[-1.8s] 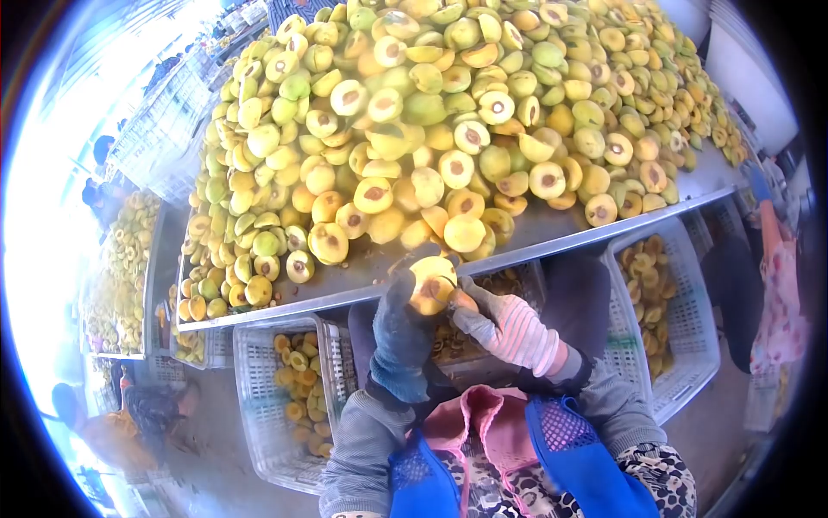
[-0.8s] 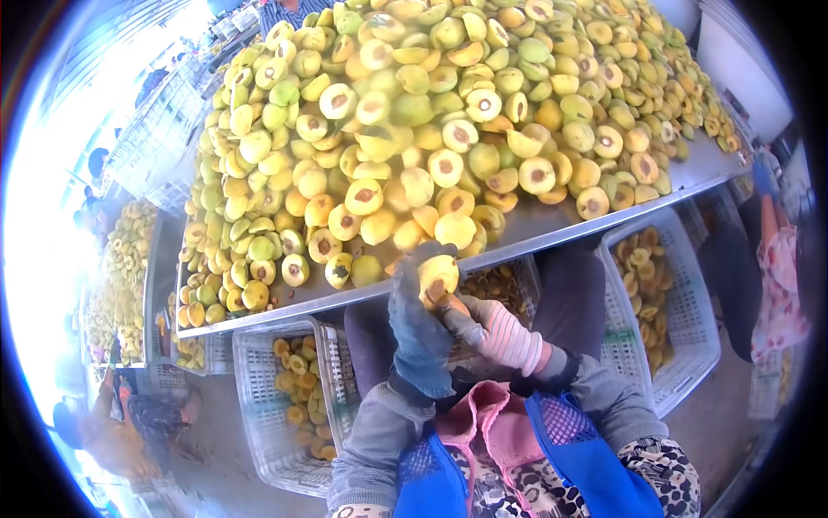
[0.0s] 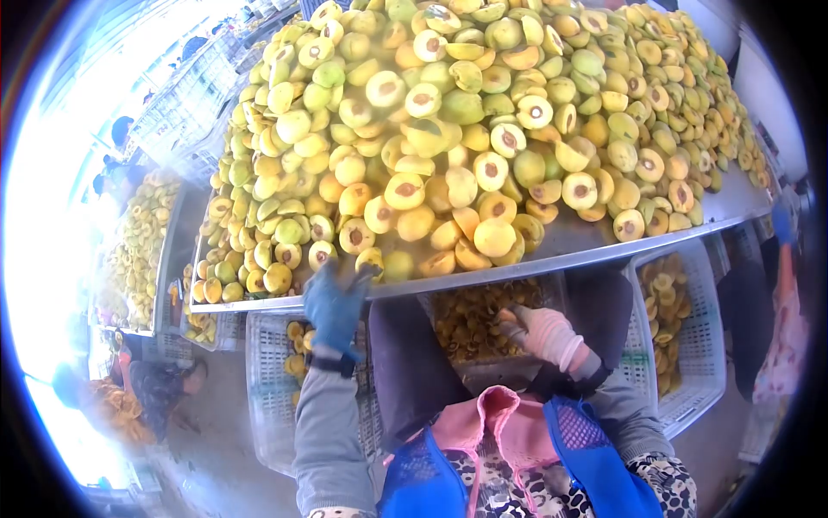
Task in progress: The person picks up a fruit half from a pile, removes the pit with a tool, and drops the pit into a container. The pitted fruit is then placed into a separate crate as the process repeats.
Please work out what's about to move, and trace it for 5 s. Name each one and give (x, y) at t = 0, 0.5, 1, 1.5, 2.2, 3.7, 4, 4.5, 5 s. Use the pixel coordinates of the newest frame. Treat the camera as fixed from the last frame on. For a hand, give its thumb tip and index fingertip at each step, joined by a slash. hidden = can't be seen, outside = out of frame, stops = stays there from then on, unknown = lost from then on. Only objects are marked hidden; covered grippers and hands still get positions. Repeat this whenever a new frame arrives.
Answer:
pitting tool with wooden handle: (508, 319) (477, 298) (494, 304) (498, 319) (499, 338) (492, 335) (481, 305) (488, 309) (494, 321)
yellow peach half: (369, 263) (430, 269) (473, 295) (477, 311) (481, 330) hidden hidden hidden hidden
greenish peach half: (399, 265) (399, 265) (399, 265) (399, 265) (399, 265) (399, 262) (411, 271) (463, 297) (472, 314)
left hand: (367, 274)/(337, 268) (419, 267)/(419, 237) (489, 290)/(469, 262) (489, 305)/(476, 282) (490, 322)/(471, 290) (403, 253)/(392, 240) (410, 271)/(403, 233) (476, 292)/(463, 263) (485, 310)/(464, 281)
right hand: (503, 328)/(511, 314) (479, 318)/(474, 295) (493, 319)/(497, 296) (494, 331)/(495, 319) (494, 357)/(485, 348) (488, 345)/(492, 325) (478, 327)/(477, 291) (485, 325)/(493, 285) (488, 332)/(494, 321)

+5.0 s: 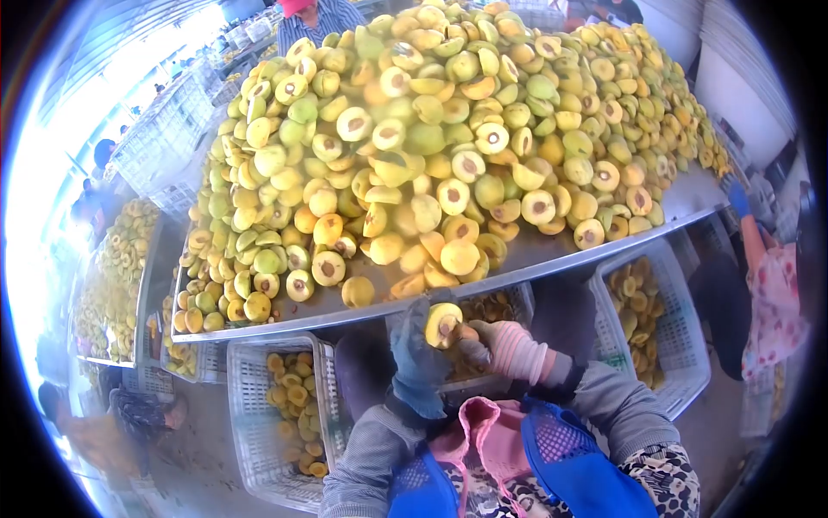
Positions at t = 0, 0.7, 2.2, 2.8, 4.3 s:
pitting tool with wooden handle: (464, 332) (466, 315) (474, 321) (456, 344) (453, 311)
greenish peach half: (442, 325) (432, 308) (449, 315) (455, 319) hidden
yellow peach half: (358, 291) (358, 291) (358, 291) (358, 291) (425, 301)
left hand: (453, 319)/(432, 295) (445, 311)/(427, 284) (425, 301)/(448, 289) (441, 286)/(459, 299) (420, 297)/(424, 272)
right hand: (459, 341)/(464, 333) (463, 332)/(459, 311) (472, 331)/(464, 334) (457, 346)/(451, 354) (450, 328)/(454, 296)

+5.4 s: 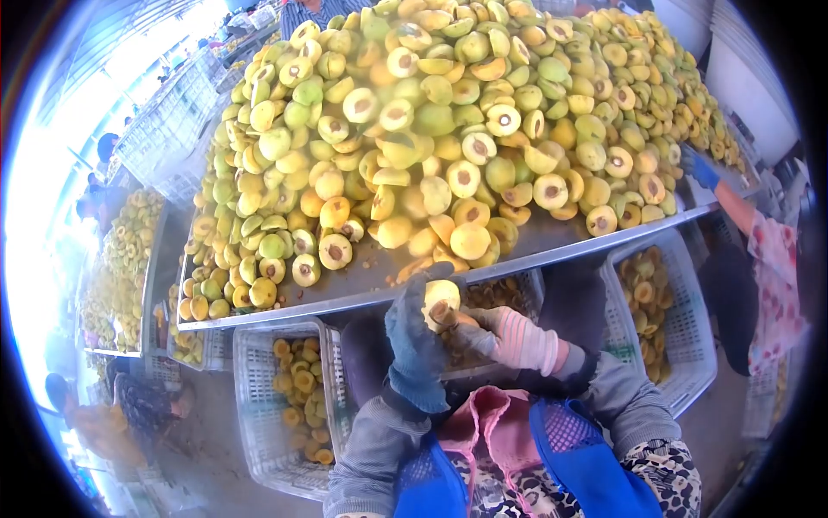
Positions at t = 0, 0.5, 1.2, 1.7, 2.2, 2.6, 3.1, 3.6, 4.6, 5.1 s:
pitting tool with wooden handle: (463, 319) (456, 341) (484, 327) (448, 295) (466, 301) (467, 318) (465, 333) (483, 314) (467, 312) (448, 333)
yellow peach half: (441, 303) (462, 321) hidden hidden hidden hidden hidden hidden hidden hidden
yellow peach half: (335, 251) (335, 251) (337, 247) (391, 272) (442, 288) (451, 295) (347, 328) hidden hidden hidden
yellow peach half: (393, 232) (393, 232) (393, 232) (393, 232) (393, 232) (393, 232) (393, 232) (396, 230) (449, 287) (445, 311)
left hand: (447, 296)/(438, 271) (454, 302)/(479, 301) (348, 259)/(322, 239) (390, 271)/(386, 248) (464, 282)/(430, 259) (449, 287)/(450, 268) (336, 316)/(343, 303) (397, 241)/(387, 215) (458, 284)/(444, 259) (436, 286)/(461, 288)
right hand: (457, 332)/(447, 335) (461, 349)/(440, 347) (483, 335)/(491, 320) (452, 315)/(455, 284) (464, 317)/(465, 296) (460, 333)/(456, 330) (472, 341)/(469, 347) (482, 325)/(483, 304) (460, 329)/(460, 307) (455, 348)/(447, 363)

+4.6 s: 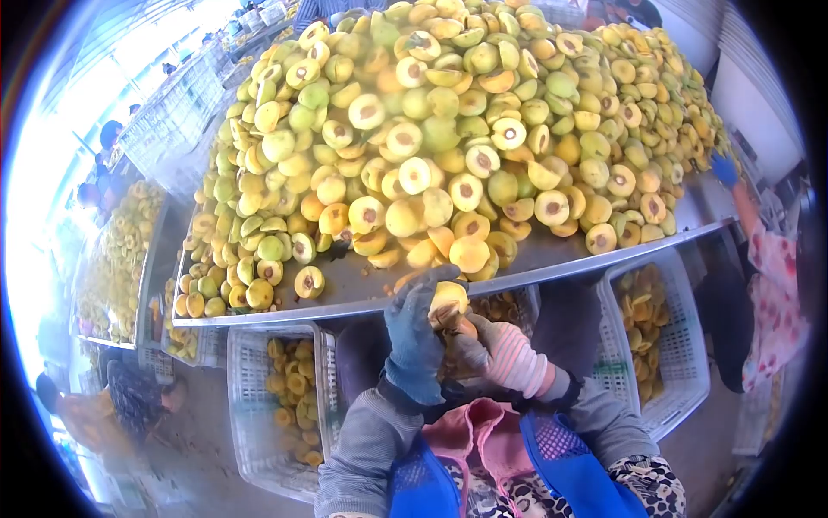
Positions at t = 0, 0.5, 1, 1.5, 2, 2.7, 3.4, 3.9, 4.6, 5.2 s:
pitting tool with wooden handle: (463, 326) (443, 347) (478, 344) (471, 324) (460, 307) (452, 323) (448, 354) (458, 349) (460, 307) (466, 306)
yellow peach half: (446, 303) (441, 326) hidden hidden hidden hidden hidden hidden hidden hidden
orange-yellow peach half: (369, 241) (369, 241) (369, 241) (376, 239) (428, 285) (440, 301) (441, 345) (335, 320) hidden hidden
yellow peach half: hidden hidden hidden hidden (352, 269) (352, 269) (352, 269) (352, 269) (352, 265) (440, 290)
left hand: (455, 300)/(442, 274) (434, 301)/(458, 304) (328, 327)/(317, 318) (383, 242)/(375, 234) (446, 293)/(415, 258) (418, 279)/(438, 272) (435, 318)/(460, 312) (348, 306)/(342, 292) (360, 276)/(350, 250) (419, 285)/(424, 260)
right hand: (456, 344)/(456, 321) (449, 362)/(441, 376) (472, 358)/(473, 345) (469, 339)/(471, 317) (457, 323)/(458, 294) (446, 342)/(449, 326) (450, 368)/(433, 358) (459, 362)/(457, 355) (460, 325)/(457, 305) (466, 319)/(466, 294)

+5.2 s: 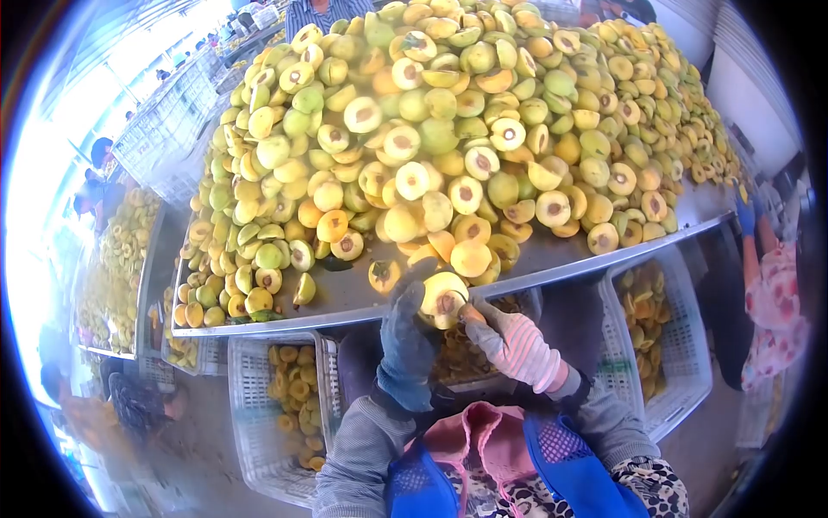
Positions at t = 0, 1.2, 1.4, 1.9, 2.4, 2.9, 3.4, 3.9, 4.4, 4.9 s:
pitting tool with wooden handle: (470, 313) (462, 344) (466, 347) (492, 353) (446, 325) (442, 314) (441, 347) (495, 350) (478, 325) (528, 298)
yellow peach half: (442, 298) (453, 325) (465, 331) hidden hidden hidden hidden hidden hidden hidden
yellow peach half: (304, 289) (304, 289) (304, 289) (304, 289) (335, 282) (415, 300) (435, 325) hidden hidden hidden
blemished yellow peach half: (384, 275) (384, 275) (384, 275) (384, 275) (384, 275) (384, 275) (384, 275) (384, 275) (383, 279) (495, 329)
left hand: (422, 294)/(426, 267) (413, 290)/(462, 298) (462, 318)/(472, 296) (292, 342)/(271, 330) (346, 284)/(339, 265) (423, 294)/(406, 269) (427, 313)/(445, 300) (311, 342)/(294, 328) (384, 278)/(380, 269) (438, 361)/(432, 312)
right hand: (470, 327)/(469, 300) (464, 359)/(449, 368) (466, 362)/(448, 359) (484, 364)/(492, 356) (447, 342)/(447, 316) (440, 330)/(446, 314) (447, 359)/(433, 359) (490, 352)/(488, 348) (475, 343)/(472, 327) (507, 330)/(500, 288)

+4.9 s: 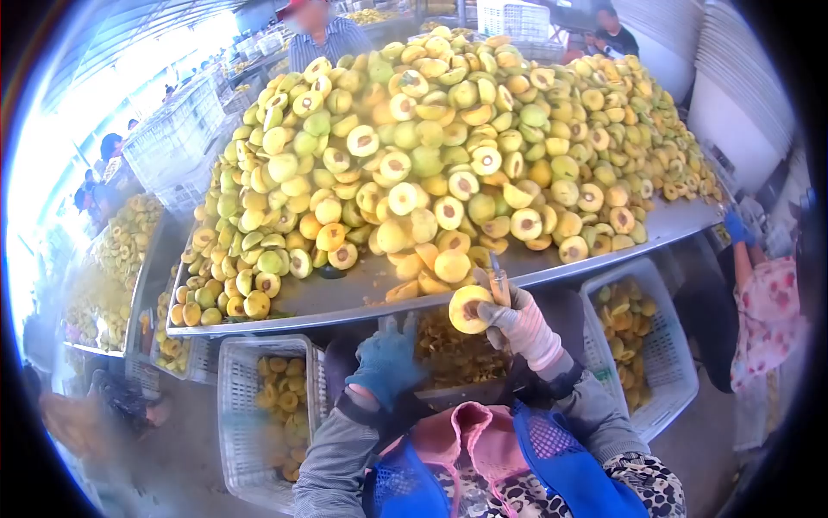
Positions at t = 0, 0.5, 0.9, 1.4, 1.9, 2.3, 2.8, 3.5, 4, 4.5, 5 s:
pitting tool with wooden handle: (499, 285) (478, 306) (471, 346) (438, 341) (426, 347) (471, 345) (466, 340) (453, 308) (458, 314) (452, 329) (428, 354)
blemished yellow peach half: (471, 310) (431, 336) (445, 339) (429, 319) (412, 314) hidden hidden hidden hidden hidden hidden
orange-yellow peach half: (402, 291) (402, 291) (402, 291) (402, 291) (402, 291) (402, 291) (405, 283) (412, 284) (438, 299) (441, 307) (437, 327)
left hand: (423, 350)/(417, 305) (441, 325)/(441, 301) (460, 332)/(445, 302) (406, 296)/(430, 290) (391, 284)/(415, 291) (352, 300)/(344, 292) (418, 291)/(397, 281) (395, 268)/(412, 259) (446, 288)/(430, 267) (424, 276)/(437, 282) (405, 283)/(439, 302)
right hand: (481, 309)/(475, 280) (471, 332)/(469, 299) (472, 363)/(474, 328) (440, 352)/(434, 349) (436, 353)/(428, 358) (469, 347)/(478, 339) (466, 348)/(464, 331) (455, 323)/(453, 299) (457, 325)/(460, 310) (452, 338)/(442, 351) (438, 354)/(430, 373)

